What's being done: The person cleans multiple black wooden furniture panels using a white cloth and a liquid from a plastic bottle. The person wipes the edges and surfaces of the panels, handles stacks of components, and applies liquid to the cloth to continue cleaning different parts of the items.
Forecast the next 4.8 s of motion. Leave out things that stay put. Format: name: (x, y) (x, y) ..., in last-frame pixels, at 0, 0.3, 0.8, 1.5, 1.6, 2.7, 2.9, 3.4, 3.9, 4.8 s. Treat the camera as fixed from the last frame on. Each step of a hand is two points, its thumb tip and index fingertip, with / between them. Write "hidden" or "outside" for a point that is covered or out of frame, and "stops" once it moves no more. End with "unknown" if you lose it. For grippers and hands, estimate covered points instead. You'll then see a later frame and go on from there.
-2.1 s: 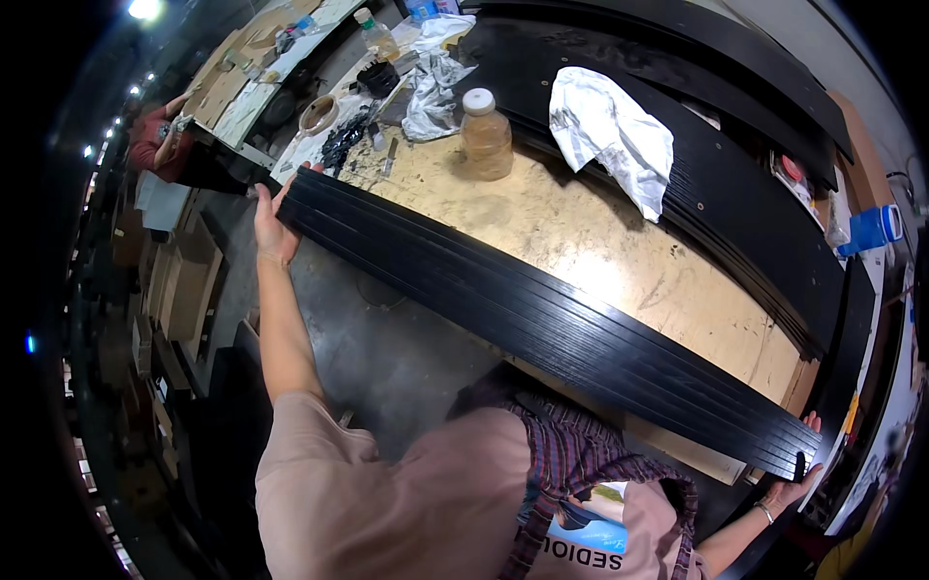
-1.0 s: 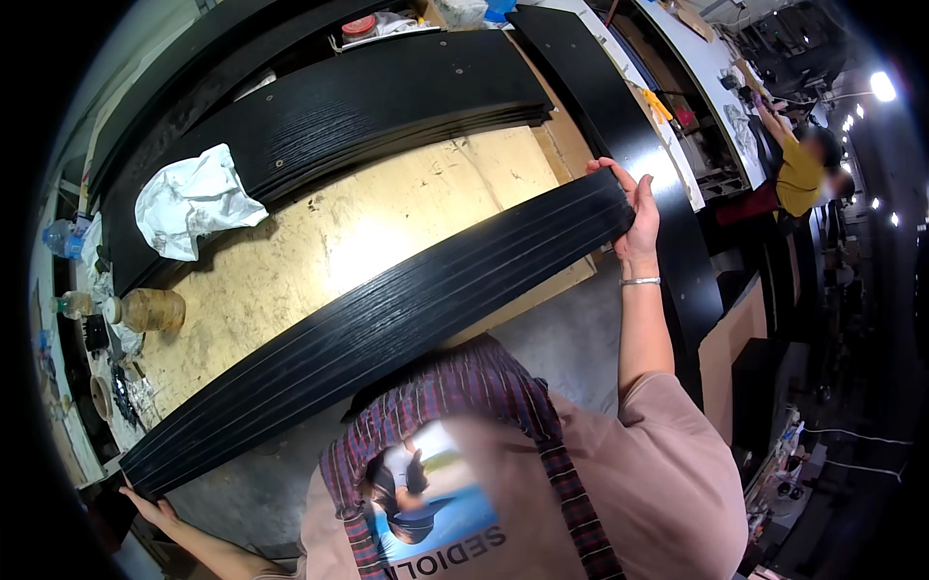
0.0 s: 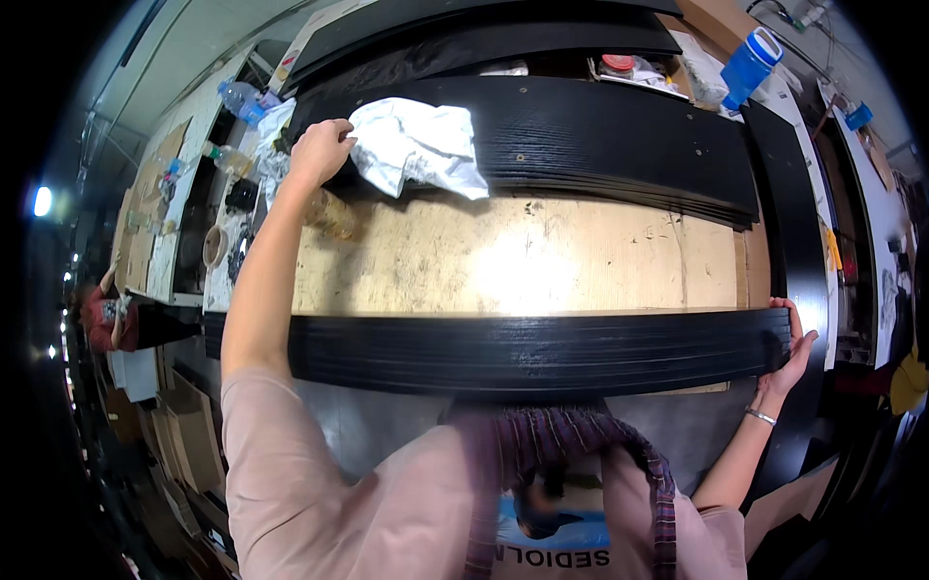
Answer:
stack of black wooden panels: (508, 354) (509, 362) (516, 364) (531, 362) (531, 363) (518, 377) (521, 379) (526, 377) (527, 377) (519, 379)
white cloth: (417, 145) (415, 149) (422, 141) (548, 186) (547, 195) (492, 260) stops
white-capped plastic bottle of amber liquid: (331, 215) (331, 215) (331, 215) (331, 215) (331, 215) (348, 210) (418, 254) (372, 255) (360, 256) (310, 210)
left hand: (352, 140)/(347, 129) (368, 110)/(353, 100) (381, 95)/(382, 101) (482, 153)/(499, 141) (480, 175)/(497, 165) (365, 213)/(361, 197) (422, 277)/(424, 254) (416, 277)/(406, 270) (401, 273)/(394, 268) (302, 192)/(300, 189)

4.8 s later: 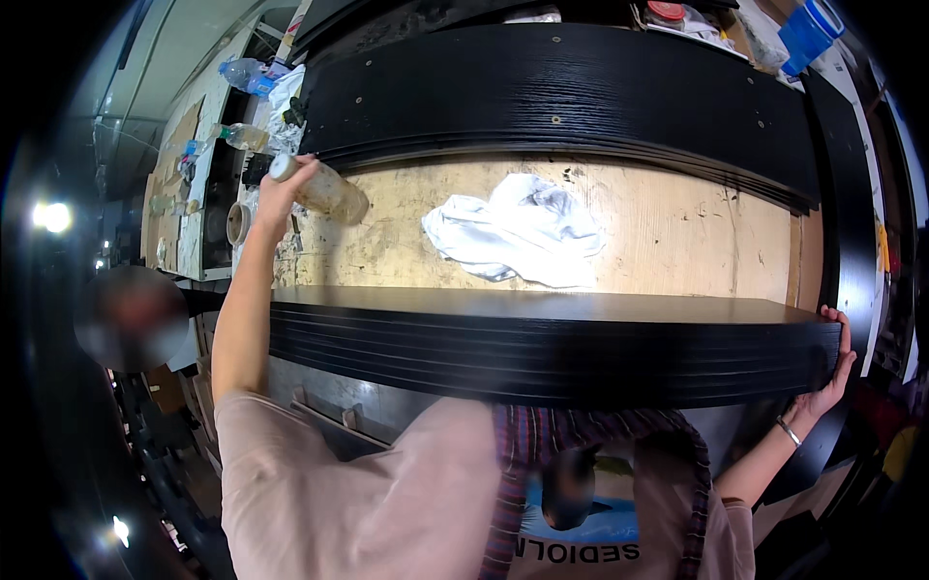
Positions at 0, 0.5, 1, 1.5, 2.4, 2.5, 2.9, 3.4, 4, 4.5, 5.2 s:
stack of black wooden panels: (555, 355) (555, 358) (578, 333) (681, 312) (737, 305) (680, 279) (705, 356) (747, 378) (762, 392) (745, 390) (732, 393)
white cloth: (515, 235) (515, 235) (505, 227) (775, 279) (803, 282) (770, 244) (741, 307) (787, 283) (778, 320) (794, 325) (793, 324)
left hand: (316, 166)/(314, 162) (393, 238)/(389, 211) (476, 229)/(465, 220) (718, 286)/(747, 308) (730, 286)/(772, 287) (723, 259)/(759, 259) (737, 327)/(765, 324) (796, 333)/(808, 318) (769, 356)/(798, 353) (786, 358)/(811, 361) (785, 355)/(808, 364)
right hand: (856, 352)/(838, 311) (857, 353)/(841, 311) (849, 338)/(834, 302) (836, 295)/(812, 274) (844, 286)/(824, 261) (834, 278)/(818, 256) (854, 336)/(820, 280) (854, 351)/(819, 293) (852, 359)/(821, 300) (836, 327)/(816, 296) (846, 330)/(813, 289)

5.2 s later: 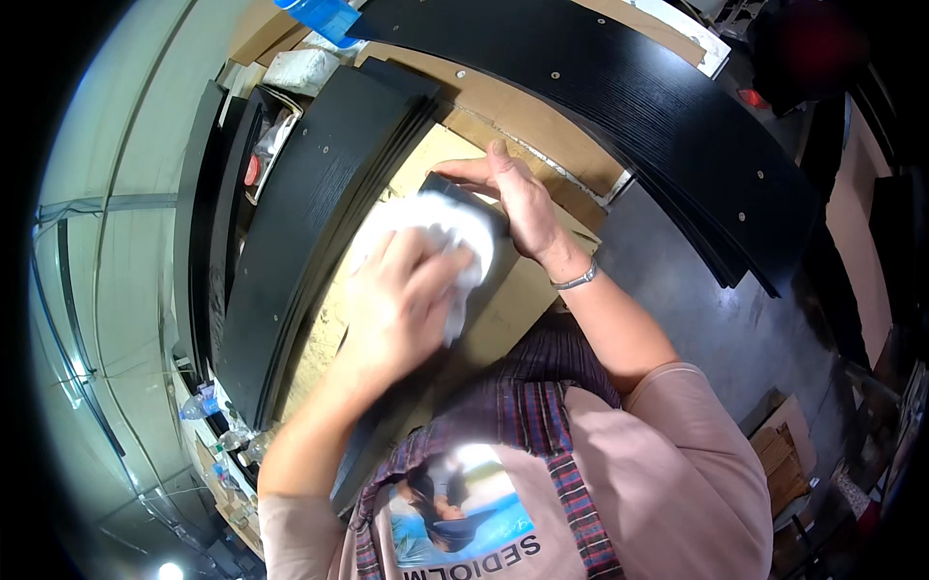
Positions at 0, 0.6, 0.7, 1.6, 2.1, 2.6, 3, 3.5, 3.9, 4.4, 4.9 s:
stack of black wooden panels: (414, 374) (404, 360) (402, 364) (407, 340) (407, 341) (406, 346) (405, 343) (406, 342) (401, 335) (393, 374) (413, 381)
white cloth: (436, 239) (385, 240) (370, 259) (426, 174) (462, 166) (480, 185) (447, 159) (479, 135) (365, 278) (301, 363) (320, 359)
left hand: (443, 277)/(470, 248) (404, 275)/(432, 248) (394, 286)/(419, 258) (425, 218)/(430, 191) (460, 205)/(449, 180) (477, 240)/(468, 219) (491, 235)/(478, 204) (468, 170)/(455, 155) (349, 330)/(351, 308) (261, 381)/(251, 356) (267, 385)/(269, 387)
right hand: (499, 135)/(438, 175) (493, 142)/(434, 177) (487, 142)/(424, 173) (497, 135)/(434, 165) (516, 137)/(462, 177) (530, 134)/(453, 158) (531, 137)/(440, 161) (525, 133)/(441, 162) (523, 135)/(446, 170) (546, 119)/(472, 152) (569, 104)/(494, 133)

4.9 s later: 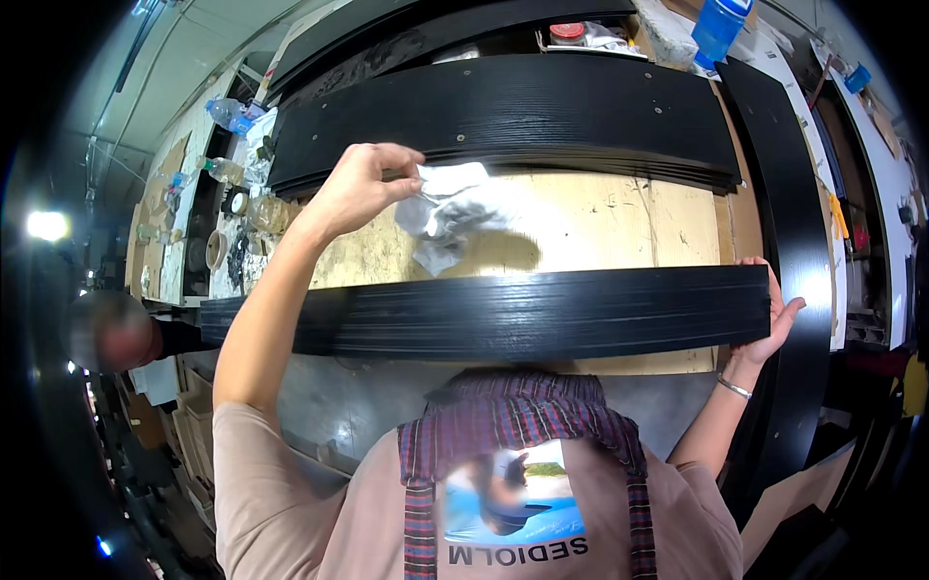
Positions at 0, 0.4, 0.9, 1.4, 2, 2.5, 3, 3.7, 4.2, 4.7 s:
stack of black wooden panels: (501, 315) (494, 334) (490, 356) (480, 371) (486, 370) (482, 367) (484, 364) (481, 367) (487, 366) (477, 342)
white cloth: (447, 212) (462, 200) (447, 242) (448, 240) (448, 240) (448, 240) (448, 240) (448, 240) (447, 239) (445, 229)
white-capped plastic bottle of amber liquid: (264, 212) (264, 212) (264, 212) (275, 212) (346, 232) (323, 243) (337, 239) (280, 214) stops
left hand: (414, 182)/(410, 184) (433, 127)/(426, 136) (339, 244)/(355, 234) (271, 212)/(270, 214) (363, 251)/(359, 237) (365, 256)/(361, 252) (387, 249)/(382, 247) (279, 202)/(280, 197) (364, 251)/(363, 223) (409, 228)/(409, 221)
right hand: (801, 301)/(758, 259) (808, 302)/(761, 260) (811, 303)/(768, 266) (813, 309)/(776, 272) (814, 309)/(776, 272) stops

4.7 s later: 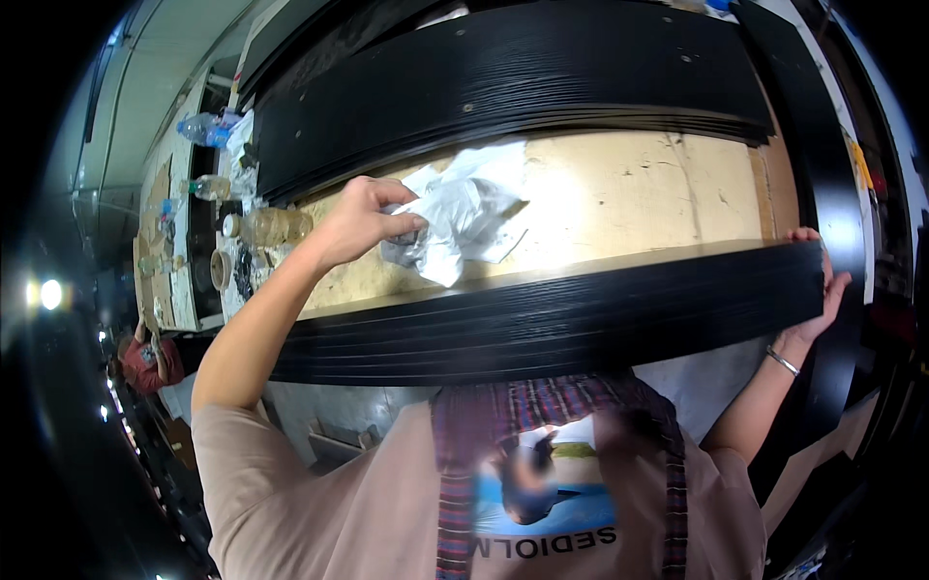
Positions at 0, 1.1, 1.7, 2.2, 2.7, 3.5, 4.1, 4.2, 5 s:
stack of black wooden panels: (515, 329) (726, 300) (758, 336) (753, 330) (742, 310) (740, 304) (730, 301) stops
white cloth: (462, 213) (698, 224) (726, 214) (727, 223) (751, 224) (758, 246) (754, 249) (752, 249) (754, 207)
left hand: (422, 226)/(421, 217) (752, 269)/(779, 275) (758, 296)/(785, 303) (753, 296)/(777, 299) (790, 295)/(789, 280) (791, 320)/(797, 288) (798, 320)/(796, 285) (796, 317)/(793, 284) (794, 253)/(795, 243)
right hand: (852, 278)/(813, 231) (832, 268)/(777, 213) (841, 283)/(779, 215) (766, 323)/(788, 216) (742, 320)/(768, 222) (743, 323)/(758, 242) (738, 321)/(751, 248) (736, 322)/(750, 246) (745, 323)/(769, 221)

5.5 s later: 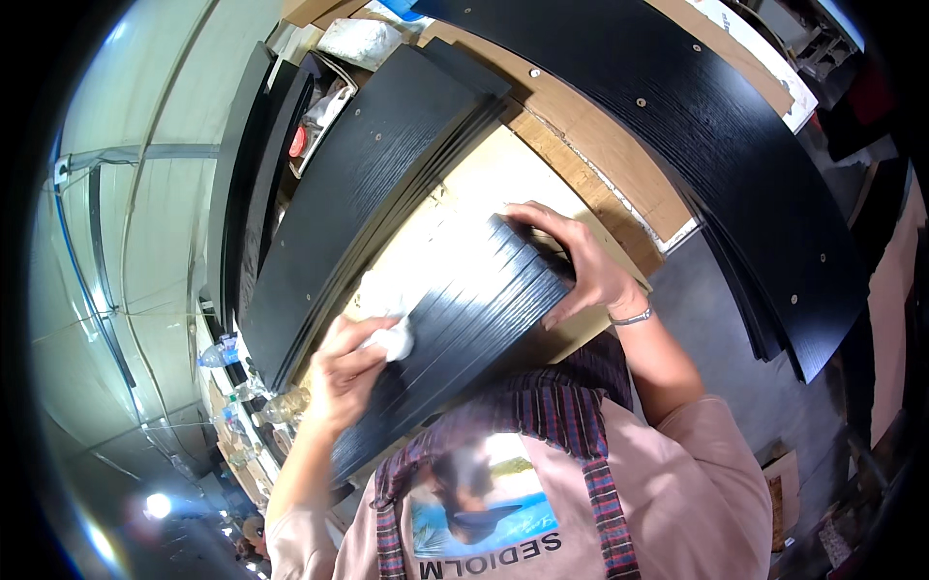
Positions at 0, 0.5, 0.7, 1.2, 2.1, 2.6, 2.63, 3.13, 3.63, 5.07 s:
stack of black wooden panels: (433, 345) (437, 336) (443, 332) (445, 337) (437, 364) (413, 390) (412, 386) (417, 383) (384, 411) (386, 421)
white cloth: (395, 302) (488, 186) (498, 197) (495, 190) (482, 252) (357, 371) (353, 366) (355, 392) (351, 403) (319, 446)
left hand: (385, 354)/(391, 341) (514, 188)/(517, 188) (528, 221)/(526, 202) (535, 196)/(532, 194) (498, 299)/(489, 259) (449, 407)/(429, 390) (445, 410)/(421, 392) (415, 421)/(391, 405) (390, 439)/(386, 433) (340, 470)/(326, 460)
right hand: (538, 335)/(503, 214) (537, 242)/(527, 182) (540, 238)/(536, 191) (546, 233)/(544, 197) (555, 228)/(544, 200) (569, 205)/(543, 179) (569, 197)/(545, 177) (566, 154)/(562, 153) (515, 347)/(447, 245) (477, 365)/(414, 309)

